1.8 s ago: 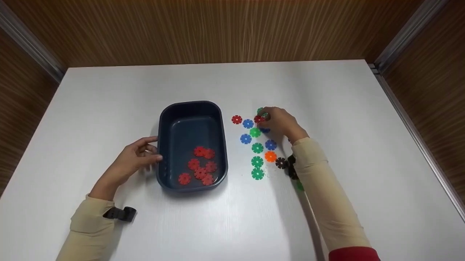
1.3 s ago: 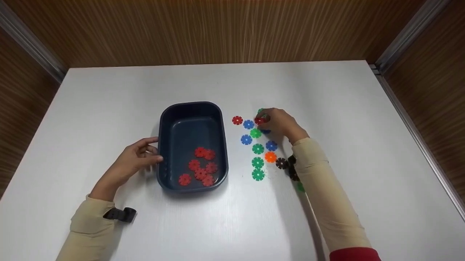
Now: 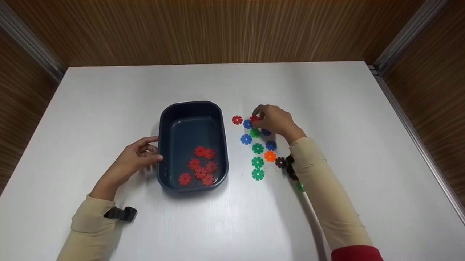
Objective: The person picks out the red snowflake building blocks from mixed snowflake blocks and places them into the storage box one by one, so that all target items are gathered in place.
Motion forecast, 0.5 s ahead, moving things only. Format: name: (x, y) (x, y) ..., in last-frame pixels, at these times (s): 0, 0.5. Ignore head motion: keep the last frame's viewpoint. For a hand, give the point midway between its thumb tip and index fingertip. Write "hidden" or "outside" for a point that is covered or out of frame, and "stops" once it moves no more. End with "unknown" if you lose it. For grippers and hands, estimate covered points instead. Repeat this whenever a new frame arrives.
red snowflake block: (254, 119) (223, 120)
right hand: (255, 119) (227, 121)

